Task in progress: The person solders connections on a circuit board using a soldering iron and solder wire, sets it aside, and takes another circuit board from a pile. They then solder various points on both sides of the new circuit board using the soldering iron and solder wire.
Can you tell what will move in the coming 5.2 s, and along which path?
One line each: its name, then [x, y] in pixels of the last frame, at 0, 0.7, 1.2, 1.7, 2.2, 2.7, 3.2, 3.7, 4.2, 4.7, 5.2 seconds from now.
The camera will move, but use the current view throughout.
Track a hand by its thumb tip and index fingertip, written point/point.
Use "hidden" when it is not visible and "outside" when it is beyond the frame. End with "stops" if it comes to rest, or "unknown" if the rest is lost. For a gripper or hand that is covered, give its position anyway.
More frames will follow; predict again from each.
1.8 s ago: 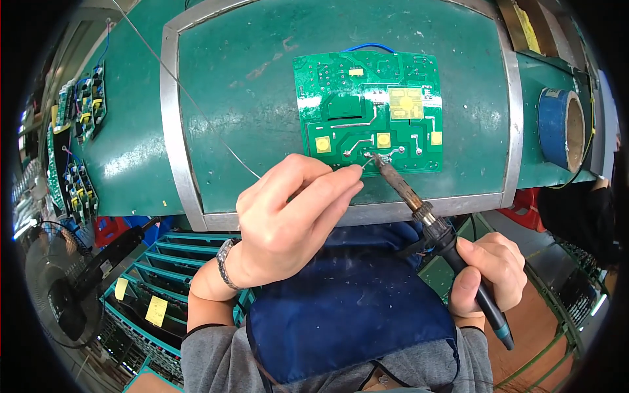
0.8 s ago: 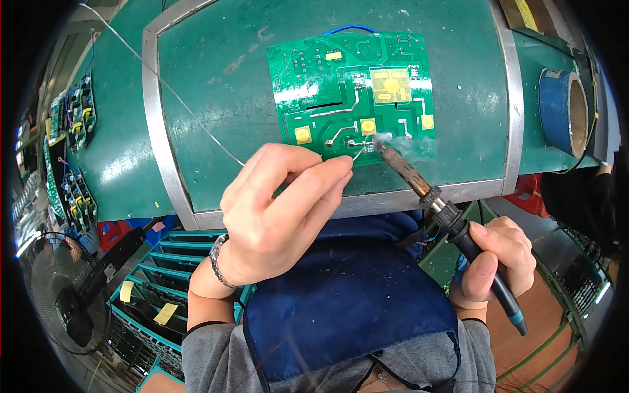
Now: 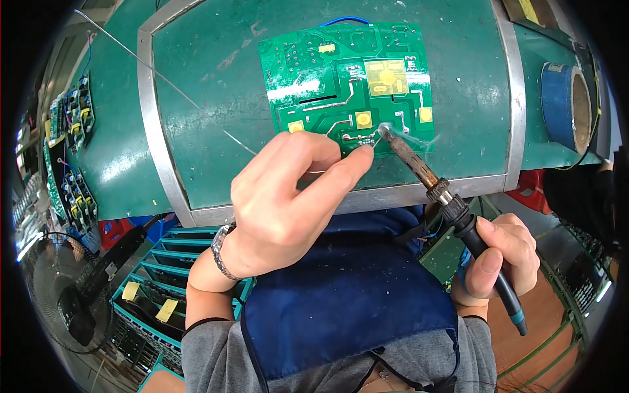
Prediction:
black-handled soldering iron: [457, 213] [455, 220] [476, 222] [470, 196] [479, 201] [483, 209] [488, 219] [487, 178] [495, 204] [488, 229] [480, 226]
thin silver solder wire: [204, 114] [189, 121] [185, 118] [208, 86] [217, 81] [224, 111] [194, 98] [211, 75] [212, 90] [217, 129] [227, 113]
left hand: [337, 169]/[364, 152] [320, 174]/[345, 154] [325, 174]/[354, 156] [344, 151]/[381, 127] [351, 153]/[387, 132] [363, 222]/[396, 207] [343, 148]/[374, 125] [368, 125]/[399, 103] [367, 161]/[397, 140] [374, 179]/[392, 166] [379, 172]/[399, 160]
right hand: [482, 249]/[488, 220] [487, 262]/[492, 226] [501, 263]/[506, 227] [501, 231]/[500, 202] [507, 234]/[505, 206] [511, 241]/[508, 211] [512, 261]/[518, 227] [516, 214]/[513, 186] [523, 245]/[517, 213] [516, 264]/[512, 234] [502, 259]/[503, 233]

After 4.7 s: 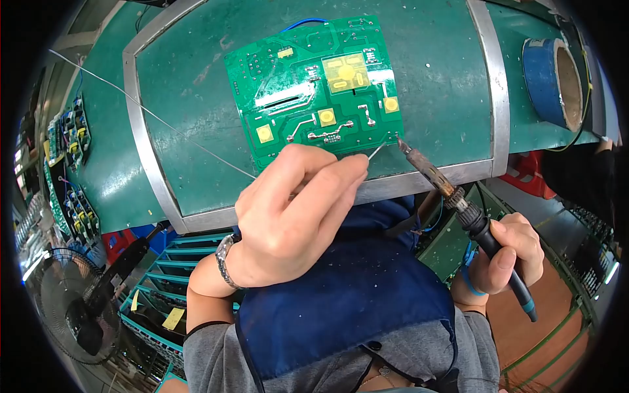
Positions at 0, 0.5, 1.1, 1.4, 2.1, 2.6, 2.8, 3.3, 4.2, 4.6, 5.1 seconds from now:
black-handled soldering iron: [473, 219] [463, 216] [471, 236] [478, 210] [477, 204] [538, 198] [580, 160] [581, 157] [495, 105] [490, 99] [494, 100]
thin silver solder wire: [192, 141] [202, 126] [196, 126] [203, 120] [206, 116] [168, 128] [123, 140] [117, 154] [122, 155] stops
green circuit board with blue wire: [314, 90] [314, 90] [314, 90] [314, 90] [314, 90] [314, 90] [314, 90] [314, 90] [325, 84] [325, 91] [342, 115]
left hand: [346, 176]/[360, 162] [353, 169]/[368, 155] [346, 168]/[358, 153] [343, 169]/[357, 149] [351, 161]/[368, 144] [310, 164]/[314, 143] [254, 167]/[253, 151] [189, 153]/[181, 138] [243, 47]/[255, 49] [226, 65]/[244, 64] [216, 132]/[242, 108]
right hand: [505, 255]/[501, 223] [489, 250]/[490, 222] [492, 275]/[496, 241] [512, 245]/[508, 214] [513, 232]/[506, 204] [573, 240]/[561, 204] [587, 178]/[586, 164] [593, 186]/[589, 167] [536, 137]/[512, 107] [531, 133]/[509, 105] [531, 131]/[509, 104]

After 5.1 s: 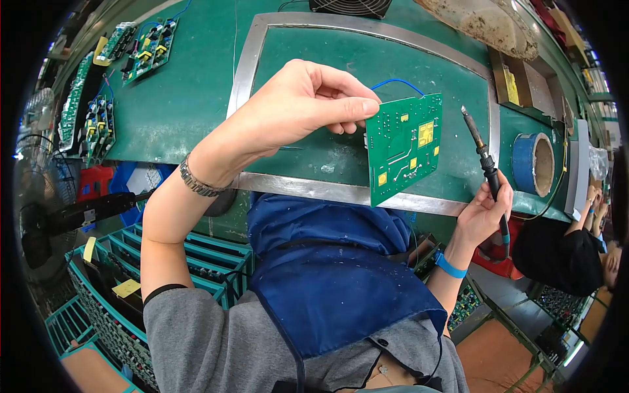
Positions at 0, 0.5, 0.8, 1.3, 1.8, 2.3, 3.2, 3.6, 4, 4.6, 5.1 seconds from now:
black-handled soldering iron: [488, 167] [486, 169] [481, 170] [467, 172] [489, 185] [493, 163] [484, 157] [486, 172] [486, 164] [484, 167] [497, 179]
green circuit board with blue wire: [405, 145] [387, 134] outside outside outside outside outside outside outside outside hidden
green circuit board with blue wire: [150, 49] [150, 49] [150, 49] [150, 49] [150, 49] [167, 39] [327, 129] [403, 127] [409, 122] [387, 110] [395, 120]
left hand: [376, 109]/[376, 109] [338, 85]/[342, 90] outside outside outside [148, 47]/[137, 45] [318, 108]/[324, 80] [412, 107]/[446, 104] [386, 141]/[405, 138] [350, 157]/[381, 151] [239, 136]/[263, 100]
right hand: [510, 188]/[498, 171] [508, 186]/[496, 173] [505, 190]/[492, 178] [477, 175]/[469, 164] [490, 196]/[496, 187] [492, 166]/[502, 158] [486, 175]/[495, 167] [501, 182]/[491, 172] [494, 170]/[486, 162] [494, 160]/[486, 154] [511, 195]/[503, 178]

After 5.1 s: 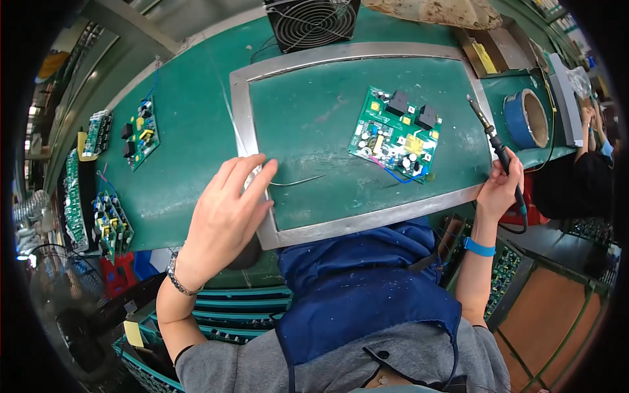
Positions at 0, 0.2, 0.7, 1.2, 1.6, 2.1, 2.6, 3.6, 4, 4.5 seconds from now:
black-handled soldering iron: [499, 150] [497, 150] [485, 191] [466, 171] [464, 174] [469, 178] [471, 183] [488, 190] [470, 185] [460, 190]
thin silver solder wire: [242, 147] [241, 142] [293, 90] [295, 89] [297, 94] [300, 94] [309, 106] [298, 120] [289, 132] [287, 129]
green circuit board with blue wire: [396, 134] [396, 134] [396, 134] [396, 134] [396, 134] [396, 134] [396, 134] [383, 139] stops
left hand: [265, 202]/[277, 164] [289, 193]/[294, 178] [395, 147]/[404, 134] [392, 147]/[400, 137] [393, 148]/[402, 136] [390, 150]/[401, 136] [398, 163]/[413, 150] [386, 197]/[394, 182] [386, 180]/[398, 163] [387, 179]/[398, 163]
right hand: [516, 160]/[505, 147] [517, 159]/[507, 147] [510, 203]/[501, 194] [484, 180]/[482, 173] [479, 184]/[479, 177] [486, 185]/[484, 179] [488, 191]/[486, 184] [512, 199]/[503, 191] [491, 196]/[486, 186] [477, 200]/[475, 190]

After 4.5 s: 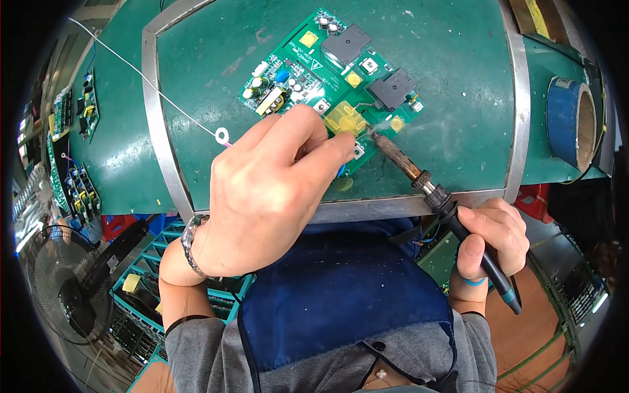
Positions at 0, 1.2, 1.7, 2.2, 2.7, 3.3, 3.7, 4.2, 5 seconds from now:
black-handled soldering iron: [442, 204] [559, 219] [464, 177] [463, 162] [488, 172] [420, 182] [426, 206] [443, 219] [465, 221]
thin silver solder wire: [169, 102] [142, 148] [154, 145] [163, 139] [146, 140] [149, 135] [126, 127] [170, 82] [159, 91]
left hand: [326, 160]/[344, 140] [295, 178]/[306, 162] [304, 177]/[322, 160] [309, 188]/[329, 157] [279, 163]/[295, 144] [281, 146]/[297, 128] [268, 156]/[272, 130] [269, 133]/[297, 96] [271, 144]/[284, 109]
right hand: [462, 233]/[467, 211] [569, 272]/[573, 237] [496, 194]/[490, 169] [496, 184]/[488, 154] [526, 198]/[513, 168] [445, 211]/[447, 186] [444, 248]/[453, 214] [469, 252]/[470, 220] [494, 265]/[495, 231]

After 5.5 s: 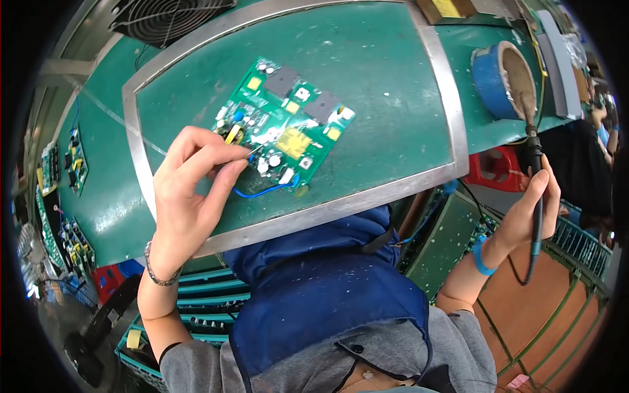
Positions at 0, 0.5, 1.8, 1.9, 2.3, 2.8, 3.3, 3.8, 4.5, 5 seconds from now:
black-handled soldering iron: [535, 157] [386, 193] [530, 156] [540, 163] [542, 159] [536, 162] [536, 159] [486, 151] [414, 137] [400, 137]
thin silver solder wire: [141, 137] [134, 140] [135, 114] [133, 107] [138, 81] [116, 36] [116, 69] [172, 53] [185, 55] [187, 58]
green circuit board with blue wire: [281, 124] [281, 124] [281, 124] [281, 124] [286, 120] [292, 135] [281, 120] [285, 122] [282, 128] [284, 128]
left hand: [239, 161]/[245, 149] [241, 168]/[252, 151] [252, 198]/[251, 128] [250, 200]/[253, 129] [238, 160]/[251, 129] [260, 95]/[246, 86] [226, 72]/[228, 67] [288, 86]/[293, 85] [272, 78]/[273, 74] [277, 76]/[276, 75]
right hand: [544, 172]/[544, 161] [419, 213]/[415, 191] [538, 174]/[542, 161] [545, 182]/[548, 169] [549, 184]/[548, 170] [543, 187]/[545, 172] [550, 180]/[548, 168] [526, 184]/[509, 155] [466, 150]/[444, 135] [435, 160]/[432, 142]

